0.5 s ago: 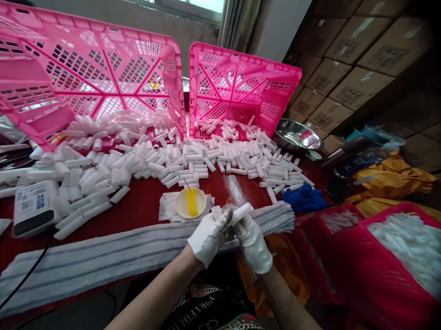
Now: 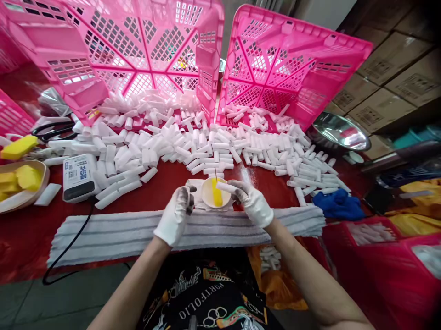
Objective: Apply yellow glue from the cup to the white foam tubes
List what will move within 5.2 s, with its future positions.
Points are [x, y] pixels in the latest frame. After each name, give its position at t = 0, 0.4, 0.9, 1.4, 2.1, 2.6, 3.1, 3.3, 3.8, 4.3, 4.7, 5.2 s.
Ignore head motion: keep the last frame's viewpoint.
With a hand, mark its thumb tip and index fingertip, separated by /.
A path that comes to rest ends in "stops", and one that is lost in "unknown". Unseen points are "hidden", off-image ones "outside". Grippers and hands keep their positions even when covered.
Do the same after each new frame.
wide white foam tube: [191, 190] [184, 191] [189, 190] [195, 194] [222, 222] [318, 262] [318, 262] hidden hidden hidden hidden hidden
narrow white foam tube: [227, 188] [223, 189] [223, 195] [232, 205] [233, 224] hidden hidden hidden hidden hidden hidden hidden
wide white foam tube: [150, 174] [150, 174] [150, 174] [150, 174] [150, 174] [154, 177] [159, 179] [167, 181] [197, 185] [200, 181] stops
narrow white foam tube: [300, 196] [300, 196] [300, 196] [300, 196] [300, 196] [300, 196] [273, 189] [261, 186] [223, 188] [224, 194] [224, 199] [225, 205]
left hand: [189, 191]/[197, 192] [190, 186]/[193, 190] [197, 188]/[194, 186] [204, 196]/[197, 190] [225, 206]/[224, 222] [179, 184]/[172, 177] [162, 182]/[157, 175] [173, 180]/[168, 175] [199, 186]/[198, 179] [204, 182]/[201, 176] stops
right hand: [235, 188]/[230, 181] [227, 192]/[225, 186] [226, 197]/[226, 192] [237, 206]/[240, 208] [237, 217]/[238, 227] unknown

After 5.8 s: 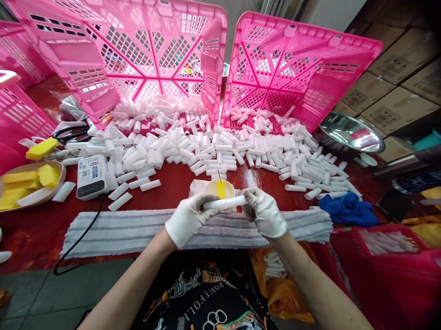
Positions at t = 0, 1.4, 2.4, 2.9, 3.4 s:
wide white foam tube: hidden [159, 185] [202, 184] stops
narrow white foam tube: [295, 188] [273, 185] [226, 196] [227, 201] [226, 208]
left hand: [219, 209]/[217, 198] [168, 186]/[166, 182] [207, 182]/[203, 183] [208, 183]/[204, 183] [205, 185]/[202, 183]
right hand: [245, 190]/[241, 195] [272, 176]/[272, 179] [232, 199]/[229, 191] [229, 203]/[227, 202] [230, 208]/[231, 208]

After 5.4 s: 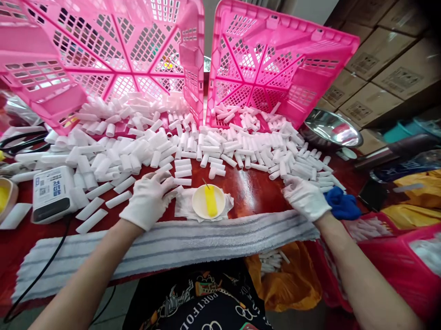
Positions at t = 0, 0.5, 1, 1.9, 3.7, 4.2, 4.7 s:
wide white foam tube: [165, 180] [171, 193] [186, 200] [184, 203] [219, 243] hidden hidden
narrow white foam tube: hidden [215, 193] [219, 199] [220, 207] [231, 244] hidden hidden
wide white foam tube: hidden [163, 182] [163, 182] [163, 182] [163, 182] [167, 178] [179, 187]
left hand: [179, 191]/[179, 186] [173, 193]/[173, 183] [191, 201]/[188, 196] [190, 206]/[189, 196] [224, 224]/[230, 244] [185, 186]/[187, 179] [183, 188]/[177, 181]

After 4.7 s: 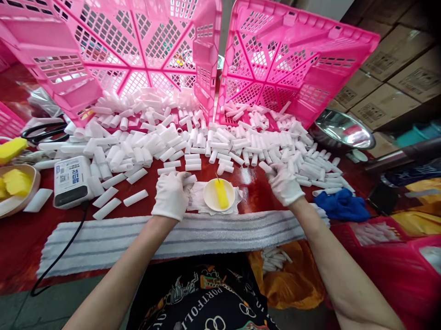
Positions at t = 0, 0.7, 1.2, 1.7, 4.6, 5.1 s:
wide white foam tube: [188, 181] [195, 184] [196, 189] [196, 190] hidden hidden
narrow white foam tube: [267, 169] [226, 191] [226, 195] [228, 202] hidden hidden
left hand: [193, 181]/[187, 175] [203, 187]/[196, 175] [201, 190]/[198, 185] [201, 193]/[196, 186] [186, 175]/[182, 170] [192, 179]/[188, 171]
right hand: [263, 171]/[264, 169] [229, 195]/[227, 188] [231, 197]/[231, 191] [232, 203]/[229, 203] unknown

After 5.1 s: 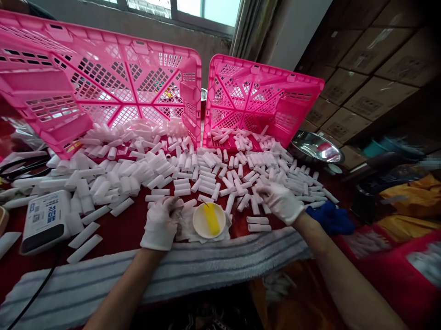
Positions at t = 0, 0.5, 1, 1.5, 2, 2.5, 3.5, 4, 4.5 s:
wide white foam tube: [157, 204] [172, 212] [187, 220] [188, 218] [187, 219] [187, 218] [211, 251] [232, 258] hidden
narrow white foam tube: [259, 227] [252, 225] [215, 212] [216, 222] [218, 229] [218, 235] [222, 258] [245, 265] hidden
wide white foam tube: [155, 198] [155, 198] [155, 198] [155, 198] [155, 198] [155, 198] [155, 198] [155, 198] [185, 202]

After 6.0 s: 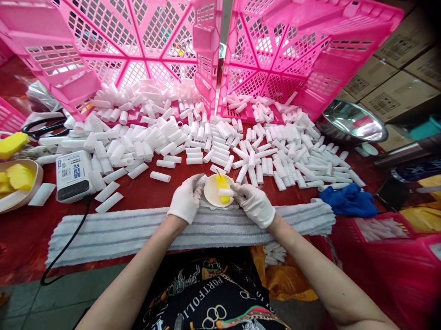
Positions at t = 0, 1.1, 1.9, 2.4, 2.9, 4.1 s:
wide white foam tube: [201, 182] [216, 202] [226, 228] hidden hidden hidden
narrow white foam tube: [229, 192] [238, 198] [238, 229] hidden hidden hidden
wide white foam tube: [160, 176] [160, 176] [160, 176] [162, 176] [190, 189] [197, 185]
left hand: [204, 184]/[203, 175] [220, 207]/[218, 197] [231, 211]/[233, 231] [164, 181]/[166, 171] [197, 187]/[192, 181] [200, 189]/[200, 181]
right hand: [234, 194]/[231, 189] [247, 187]/[244, 194] [242, 221]/[243, 230] unknown

